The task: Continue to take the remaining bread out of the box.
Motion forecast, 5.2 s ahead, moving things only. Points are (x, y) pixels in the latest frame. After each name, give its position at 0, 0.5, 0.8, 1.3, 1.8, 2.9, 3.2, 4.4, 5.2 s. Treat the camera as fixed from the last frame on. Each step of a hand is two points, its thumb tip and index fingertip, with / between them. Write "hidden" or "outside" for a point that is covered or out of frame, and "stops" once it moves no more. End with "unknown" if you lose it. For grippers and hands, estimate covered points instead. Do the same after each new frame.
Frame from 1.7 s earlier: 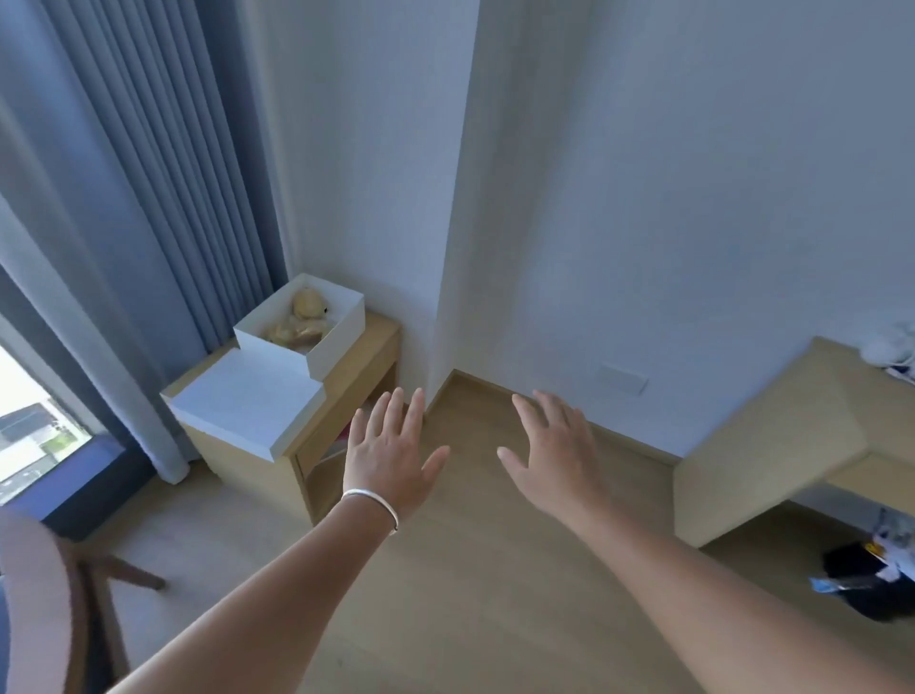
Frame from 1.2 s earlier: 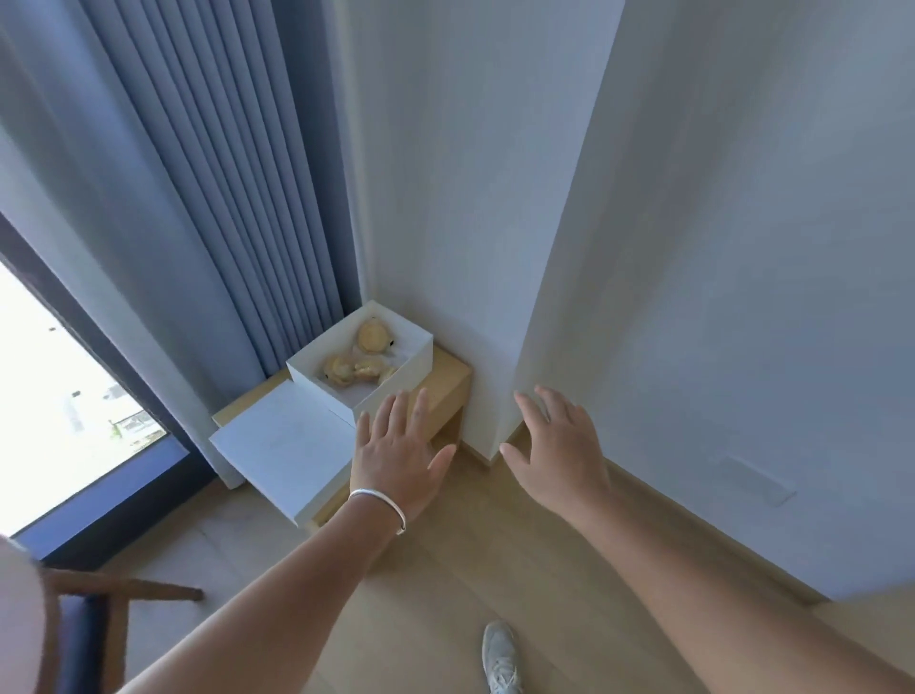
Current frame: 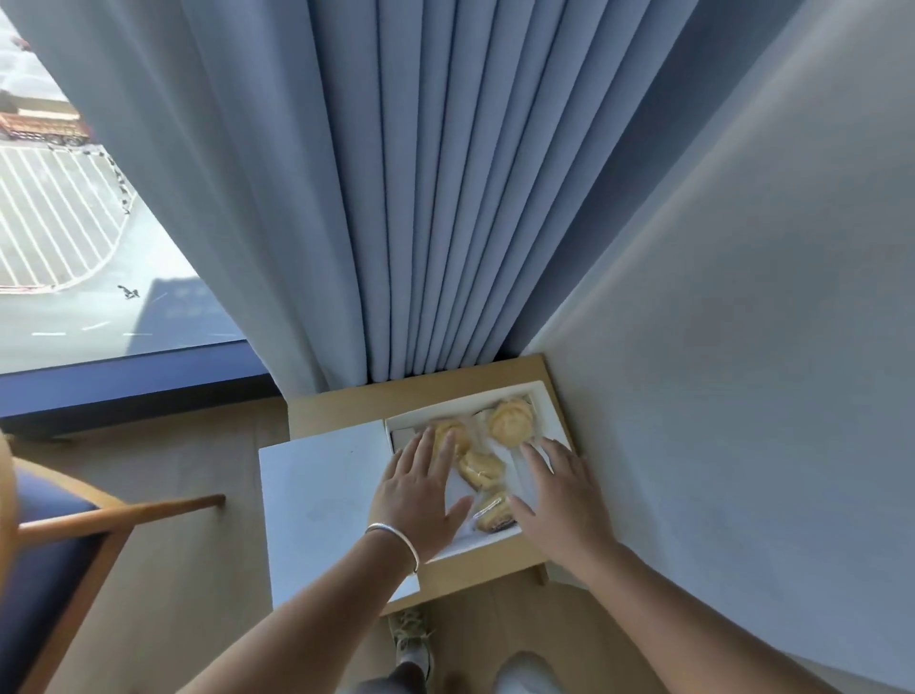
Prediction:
wrapped round bread: (450, 435) (450, 435) (450, 435) (458, 434) (460, 439) (116, 652) outside hidden hidden
wrapped round bread: (482, 467) (482, 467) (482, 467) (472, 469) (475, 470) (260, 528) outside hidden hidden
left hand: (472, 490)/(450, 426) (462, 467)/(463, 414) (447, 449)/(464, 410) (443, 452)/(462, 416) (441, 453)/(460, 419) (179, 676)/outside outside unknown
right hand: (508, 488)/(522, 436) (488, 471)/(496, 427) (478, 465)/(487, 426) (462, 484)/(467, 442) (478, 482)/(478, 448) (301, 551)/(237, 512) outside unknown

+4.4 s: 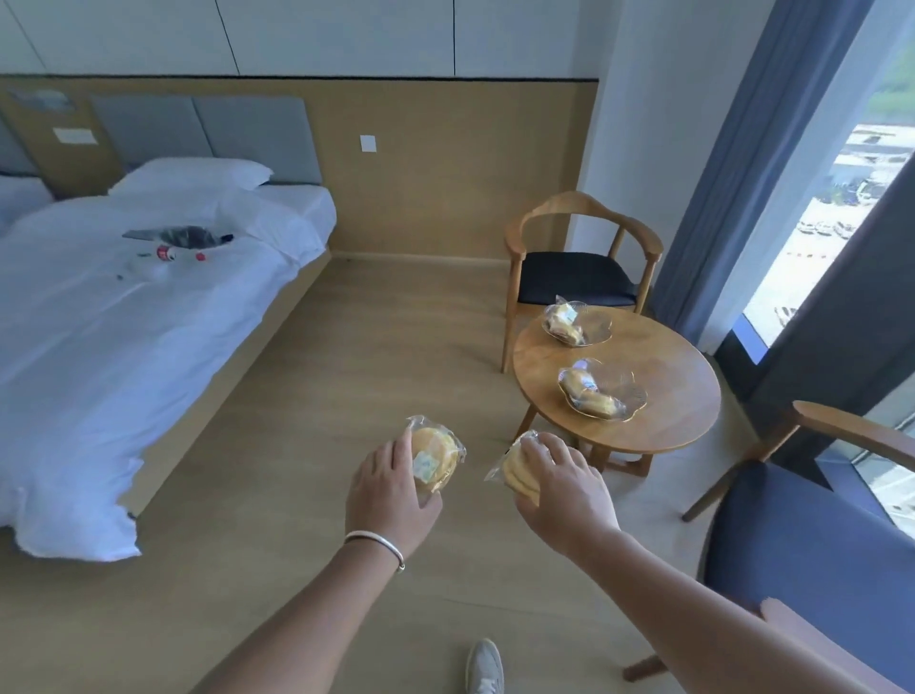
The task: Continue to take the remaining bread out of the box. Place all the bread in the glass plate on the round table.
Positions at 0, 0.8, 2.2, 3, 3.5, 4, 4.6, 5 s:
wrapped round bread: (433, 456) (452, 277) (594, 262) (599, 293) (602, 292) (594, 296) (595, 257) hidden
wrapped round bread: (522, 467) (507, 302) (605, 291) (604, 315) (605, 318) (595, 322) hidden hidden
left hand: (433, 494)/(408, 429) (447, 299)/(443, 267) (584, 288)/(598, 258) (586, 312)/(603, 302) (590, 310)/(607, 297) (583, 315)/(591, 302) (620, 285)/(649, 265) (659, 315)/(702, 303)
right hand: (517, 494)/(523, 443) (497, 315)/(514, 291) (594, 290)/(623, 295) (594, 316)/(623, 320) (592, 320)/(621, 319) (585, 325)/(610, 323) (618, 295)/(648, 297) (659, 336)/(699, 344)

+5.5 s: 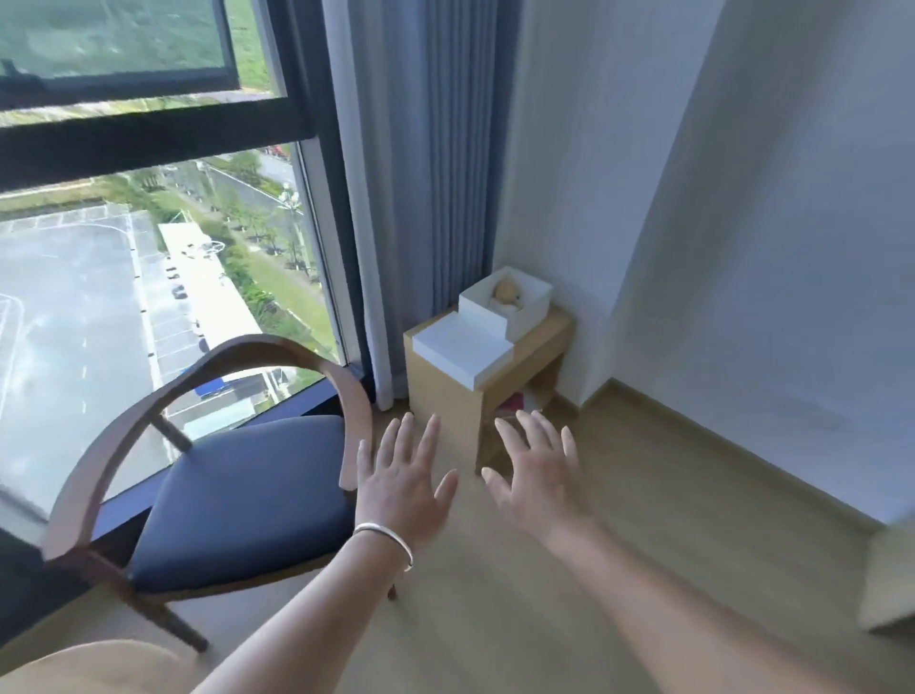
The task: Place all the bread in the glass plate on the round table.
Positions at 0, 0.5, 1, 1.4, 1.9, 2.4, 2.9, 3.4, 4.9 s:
wrapped round bread: hidden hidden (524, 311) (524, 311) (524, 311) (524, 311) (524, 311) (526, 308) (475, 238)
wrapped round bread: (506, 292) (506, 292) (506, 292) (506, 292) (506, 292) (506, 292) (504, 293) (501, 311) (451, 266)
left hand: (455, 466)/(431, 412) (614, 364)/(602, 324) (618, 276)/(608, 252) (595, 247)/(580, 229) (571, 218)/(551, 206) (525, 249)/(507, 241) (518, 284)/(499, 280) (532, 303)/(524, 311) (485, 238)/(466, 235)
right hand: (485, 465)/(501, 415) (633, 370)/(652, 340) (643, 282)/(657, 263) (615, 245)/(621, 228) (584, 217)/(581, 204) (536, 238)/(528, 226) (512, 271)/(500, 263) (516, 286)/(498, 283) (484, 239)/(465, 229)

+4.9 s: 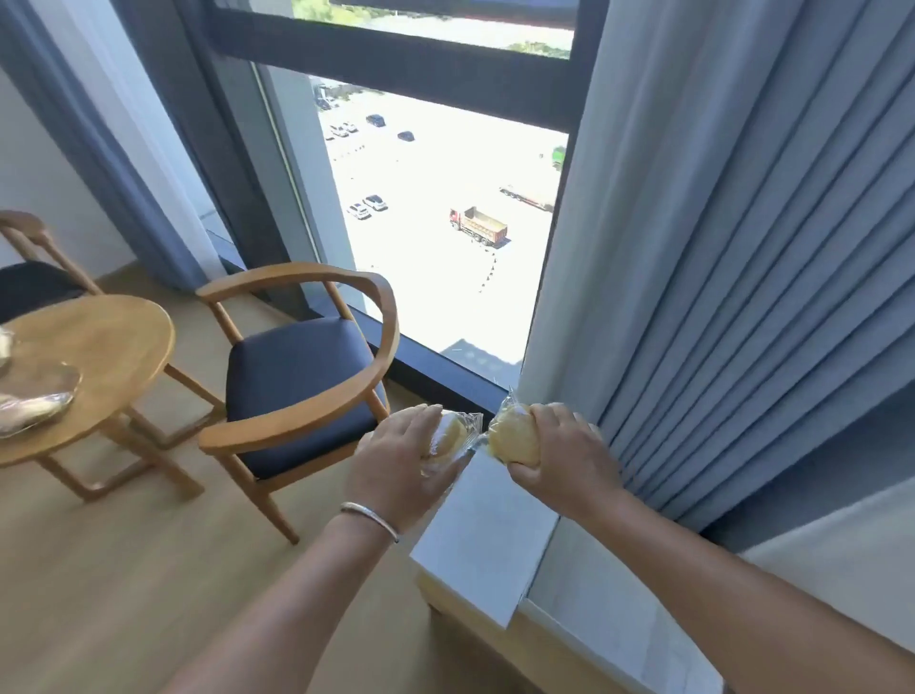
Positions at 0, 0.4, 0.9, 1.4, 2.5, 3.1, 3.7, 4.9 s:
wrapped round bread: (450, 436) (224, 445) outside outside outside outside (14, 368) (43, 379)
wrapped round bread: (513, 435) (328, 422) (69, 473) outside outside (12, 333) (60, 373) (68, 392)
left hand: (458, 458)/(437, 414) (225, 461)/(207, 436) outside outside outside outside outside/(7, 350) (10, 374)/(28, 361)
right hand: (512, 463)/(529, 417) (300, 461)/(317, 394) (15, 514)/(6, 442) outside outside outside (12, 370)/(43, 343) (36, 381)/(60, 366)

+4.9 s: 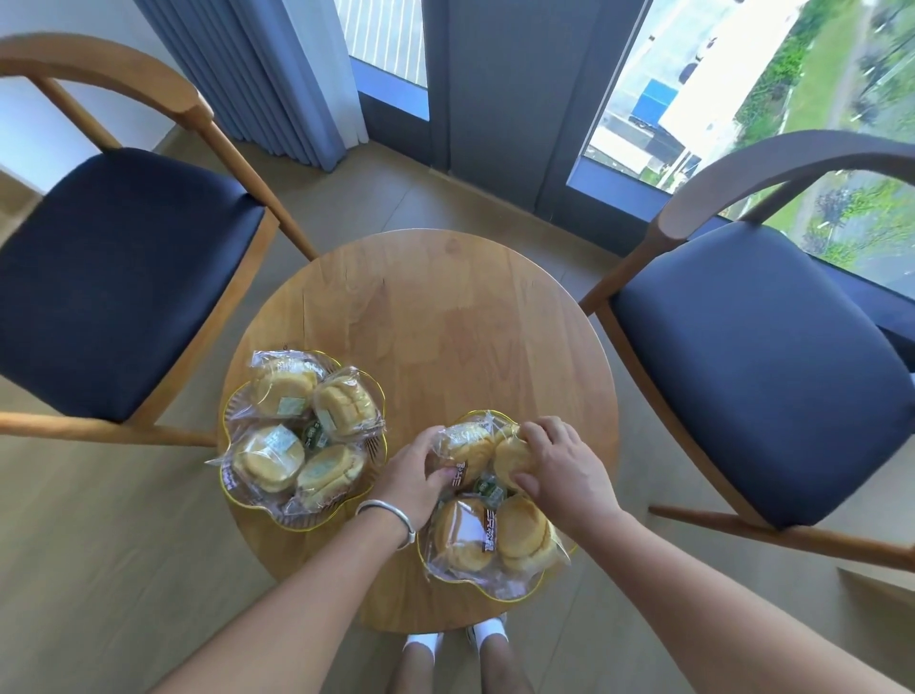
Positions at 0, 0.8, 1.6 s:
wrapped round bread: (466, 445) (478, 425) (478, 425)
gold-rimmed glass plate: (302, 442) (311, 444) (340, 436)
gold-rimmed glass plate: (493, 511) (494, 498) (474, 479)
left hand: (453, 465)/(446, 426) (261, 424)/(250, 391) (277, 407)/(252, 373)
right hand: (511, 474)/(520, 431) (520, 489)/(566, 426) (457, 493)/(543, 468)

